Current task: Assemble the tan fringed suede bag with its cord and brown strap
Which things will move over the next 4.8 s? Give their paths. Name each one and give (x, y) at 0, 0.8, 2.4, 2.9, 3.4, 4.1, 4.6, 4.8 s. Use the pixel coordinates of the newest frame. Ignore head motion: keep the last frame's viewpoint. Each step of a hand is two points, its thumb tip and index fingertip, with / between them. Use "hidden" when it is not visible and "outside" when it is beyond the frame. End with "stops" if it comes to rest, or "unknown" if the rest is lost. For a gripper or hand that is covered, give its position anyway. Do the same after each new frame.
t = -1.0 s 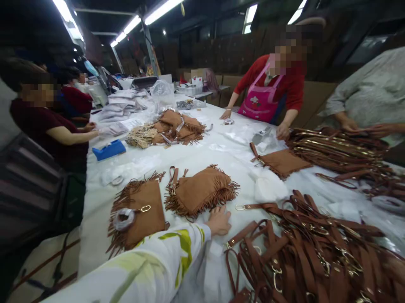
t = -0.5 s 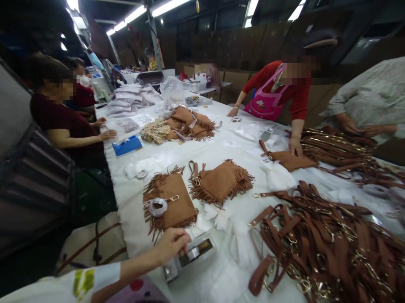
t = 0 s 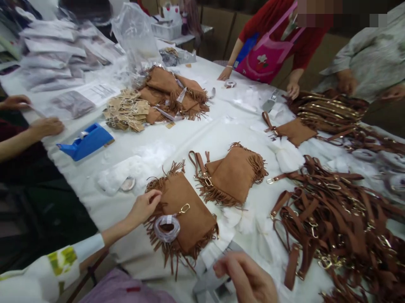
left hand: (162, 199)/(164, 198) (140, 227)/(152, 221) unknown
right hand: (213, 245)/(208, 251) (180, 230)/(180, 226) outside outside outside (128, 295)/(130, 287) (126, 288)/(131, 279) (138, 289)/(147, 282)

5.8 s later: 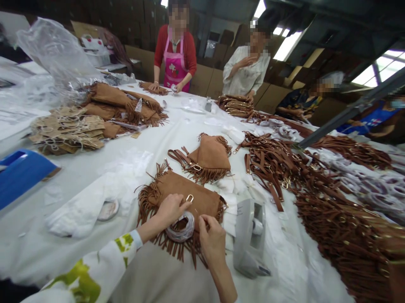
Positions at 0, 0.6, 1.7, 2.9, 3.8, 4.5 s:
tan fringed suede bag: (185, 202) (185, 202) (185, 202) (187, 214) (171, 241) (172, 235)
coiled wrapped strap with gold clasp: (180, 226) (177, 231) (174, 241) (201, 275) outside (190, 275)
left hand: (189, 202)/(184, 207) (182, 202)/(185, 205) (178, 208)/(176, 215) (180, 187)/(180, 188) (160, 213)/(162, 219) (123, 281)/(126, 286)
right hand: (201, 217)/(197, 219) (192, 209)/(189, 213) (185, 211)/(182, 208) (215, 252)/(212, 256) (210, 279)/(207, 277) (165, 250)/(160, 251)

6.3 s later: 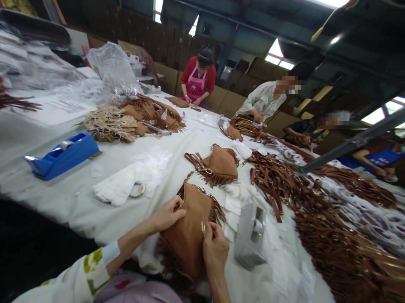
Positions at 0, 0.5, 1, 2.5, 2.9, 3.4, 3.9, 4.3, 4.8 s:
tan fringed suede bag: (191, 231) (187, 232) (189, 231) (199, 246) (196, 242) (182, 234) (182, 221) (186, 225) (183, 225)
coiled wrapped strap with gold clasp: hidden hidden hidden (219, 262) (220, 269) (208, 268) (207, 258) (216, 258) (262, 254)
left hand: (186, 213)/(184, 211) (187, 252)/(203, 232) (188, 241)/(191, 246) (201, 202)/(196, 206) (201, 219)/(201, 200) (178, 219)/(187, 211) (186, 197)/(185, 207) (184, 220)/(187, 221) (180, 235)/(184, 233)
right hand: (208, 224)/(206, 226) (207, 226)/(205, 226) (195, 220)/(194, 223) (221, 238)/(218, 243) (226, 238)/(223, 242) (214, 231)/(212, 235) (216, 230)/(214, 233) (241, 235)/(238, 237) (282, 219)/(282, 217)

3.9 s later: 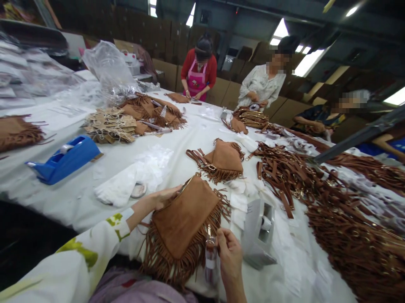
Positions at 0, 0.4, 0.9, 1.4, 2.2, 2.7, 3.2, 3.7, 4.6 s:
coiled wrapped strap with gold clasp: (211, 259) (219, 260) (269, 259) (201, 236) (204, 247) (205, 248) (204, 247) (190, 230) (182, 238)
left hand: (187, 196)/(187, 206) (186, 220)/(189, 220) (183, 235)/(187, 233) (176, 217)/(176, 219) (165, 211)/(165, 216) (166, 205)/(164, 206) (168, 205)/(167, 207) (172, 192)/(170, 194) (174, 192)/(173, 192)
right hand: (219, 230)/(218, 233) (245, 235)/(243, 237) (292, 219)/(291, 217) (186, 203)/(183, 202) (186, 213)/(185, 214) (186, 213)/(185, 214) (186, 212)/(185, 213) (188, 196)/(185, 199) (176, 194)/(174, 198)

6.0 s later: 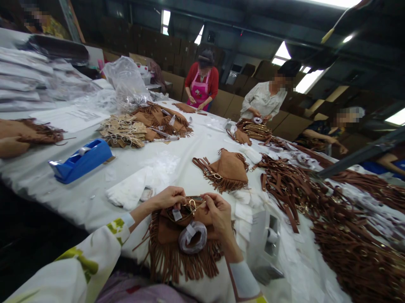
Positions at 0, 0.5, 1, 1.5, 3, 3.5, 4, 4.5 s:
left hand: (188, 198)/(186, 200) (187, 196)/(186, 197) (187, 203)/(184, 207) (188, 203)/(184, 209) (187, 203)/(182, 208) (185, 203)/(182, 207) (187, 203)/(183, 207) (188, 203)/(185, 206)
right hand: (205, 195)/(203, 197) (193, 198)/(194, 198) (186, 203)/(187, 203) (185, 204)/(185, 205) (188, 202)/(185, 204) stops

